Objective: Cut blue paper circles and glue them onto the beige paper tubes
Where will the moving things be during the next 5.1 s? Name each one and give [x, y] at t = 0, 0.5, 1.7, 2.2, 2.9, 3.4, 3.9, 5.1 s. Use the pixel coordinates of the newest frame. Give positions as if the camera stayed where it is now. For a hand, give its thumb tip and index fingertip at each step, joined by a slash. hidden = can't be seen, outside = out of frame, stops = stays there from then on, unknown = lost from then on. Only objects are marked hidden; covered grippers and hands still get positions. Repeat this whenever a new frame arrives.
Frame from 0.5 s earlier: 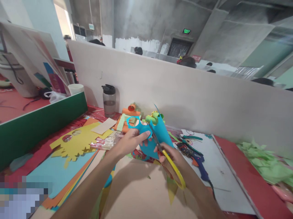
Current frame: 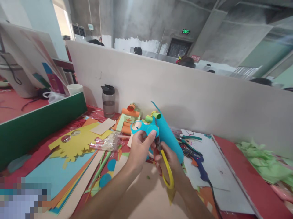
yellow and red handled scissors: [163, 157] [166, 152] [167, 155] [169, 155] [169, 156] [167, 153] [179, 155] [186, 152]
large blue paper sheet: [167, 137] [161, 137] [159, 139] [157, 141] [158, 141] [158, 136] [155, 135] [158, 206]
freshly cut blue paper circle: hidden hidden hidden hidden hidden hidden [130, 128] [142, 153]
looped blue paper scrap: hidden hidden hidden hidden hidden hidden [123, 120] [141, 141]
left hand: [155, 129]/[151, 139] [156, 127]/[148, 135] [150, 132]/[138, 141] [150, 133]/[144, 145] [152, 136]/[148, 139] [152, 138]/[148, 139] [139, 131]/[136, 133] [148, 162]/[145, 157]
right hand: [152, 153]/[151, 151] [157, 155]/[158, 152] [160, 160]/[157, 155] [162, 160]/[159, 156] [159, 157]/[159, 155] [158, 158]/[156, 152] [188, 155]/[164, 149] [183, 151]/[170, 146]

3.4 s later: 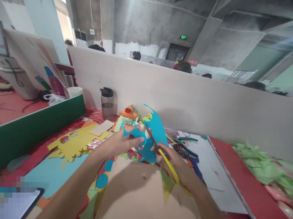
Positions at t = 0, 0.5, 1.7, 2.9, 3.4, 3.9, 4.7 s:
yellow and red handled scissors: [161, 152] [171, 153] [177, 150] [158, 152] [159, 150] stops
large blue paper sheet: [154, 136] [151, 135] [152, 202] stops
freshly cut blue paper circle: hidden [126, 128] [137, 152] [143, 125] [146, 126] stops
looped blue paper scrap: hidden [120, 121] [136, 141] hidden [146, 114] [145, 113] [148, 114]
left hand: [146, 137]/[142, 138] [134, 131]/[132, 133] [142, 160]/[140, 156] [146, 127]/[146, 131] [148, 129]/[148, 134] stops
right hand: [152, 156]/[151, 152] [179, 153]/[159, 148] [175, 149]/[164, 145] [155, 152]/[148, 148] [154, 150]/[150, 147] [153, 150]/[150, 147] [154, 152]/[150, 147]

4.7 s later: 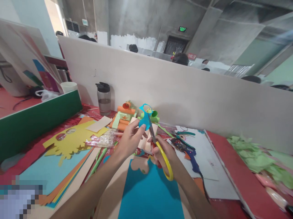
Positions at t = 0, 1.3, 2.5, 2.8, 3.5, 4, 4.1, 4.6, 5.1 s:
freshly cut blue paper circle: [145, 122] [143, 124] [142, 127] stops
looped blue paper scrap: [147, 109] [152, 111] [155, 120] [158, 120] [156, 119] [160, 124] [161, 125] [162, 128] [159, 126]
right hand: [153, 147]/[149, 142] [151, 148]/[147, 145] [151, 150]/[149, 145] [150, 149]/[149, 146] [151, 148]/[147, 146] [152, 148]/[150, 145] [155, 150]/[151, 147] stops

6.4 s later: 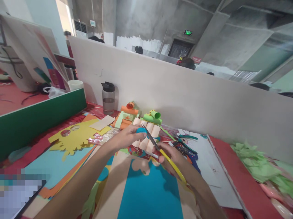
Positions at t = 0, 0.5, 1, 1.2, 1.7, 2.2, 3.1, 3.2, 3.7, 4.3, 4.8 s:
yellow and red handled scissors: [161, 151] [166, 167] [203, 215] outside outside outside outside outside hidden hidden hidden
large blue paper sheet: [151, 193] [151, 193] [151, 193] [151, 193] [151, 193] [151, 193] [142, 198] [142, 197] [149, 204] [150, 212] [148, 213]
freshly cut blue paper circle: [141, 132] [122, 149] hidden hidden hidden hidden hidden hidden hidden hidden hidden
looped blue paper scrap: hidden [142, 166] [142, 166] [142, 166] [136, 153] [130, 142] [130, 144] stops
left hand: [146, 134]/[142, 140] [122, 156]/[120, 154] [104, 164]/[109, 159] [129, 170]/[131, 159] [155, 208]/[159, 198] [126, 159]/[136, 141] [136, 176]/[138, 175] [136, 175]/[137, 171] [136, 193]/[134, 180] [110, 153]/[110, 151] [101, 168]/[102, 163]
right hand: [153, 157]/[153, 153] [153, 161]/[155, 158] [180, 191]/[173, 172] [178, 198]/[178, 187] [169, 190]/[169, 180] [189, 185]/[182, 175] [199, 196]/[195, 187] [197, 191]/[195, 184] [166, 175]/[162, 164] [161, 173]/[153, 166] [151, 173]/[137, 160]

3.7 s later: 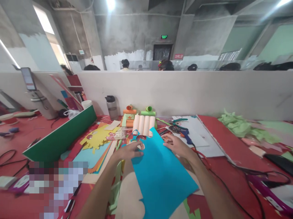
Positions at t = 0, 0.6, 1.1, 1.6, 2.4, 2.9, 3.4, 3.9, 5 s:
blue paper circle: hidden hidden [122, 149] [133, 142] [143, 147] [140, 158] hidden hidden hidden
left hand: [145, 155]/[143, 151] [124, 142]/[123, 141] [120, 154]/[120, 150] [134, 146]/[132, 144] [127, 141]/[129, 140] [119, 150]/[123, 144] [123, 142]/[123, 142] [136, 145]/[138, 146] [131, 142]/[134, 139]
right hand: [163, 144]/[160, 139] [160, 144]/[155, 142] [156, 150]/[143, 143] [147, 147]/[144, 143] [144, 150]/[142, 147] [142, 154]/[139, 156] [139, 161]/[132, 155] [142, 147]/[143, 144] [144, 145]/[145, 146]

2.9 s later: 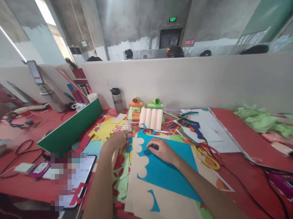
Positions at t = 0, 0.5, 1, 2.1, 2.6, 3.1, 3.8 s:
blue paper circle: [129, 148] [129, 148] [129, 148] [129, 148] [130, 147] [131, 133] [142, 138]
left hand: [126, 142]/[129, 137] [129, 135]/[129, 134] [144, 138]/[146, 139] [138, 135]/[141, 133] [127, 148]/[128, 146] [127, 133]/[130, 132] [142, 144]/[140, 143]
right hand: [149, 147]/[146, 149] [146, 154]/[139, 148] [150, 141]/[151, 137] [152, 139]/[152, 139] [143, 147]/[145, 151] [137, 151]/[133, 141] [149, 150]/[148, 139]

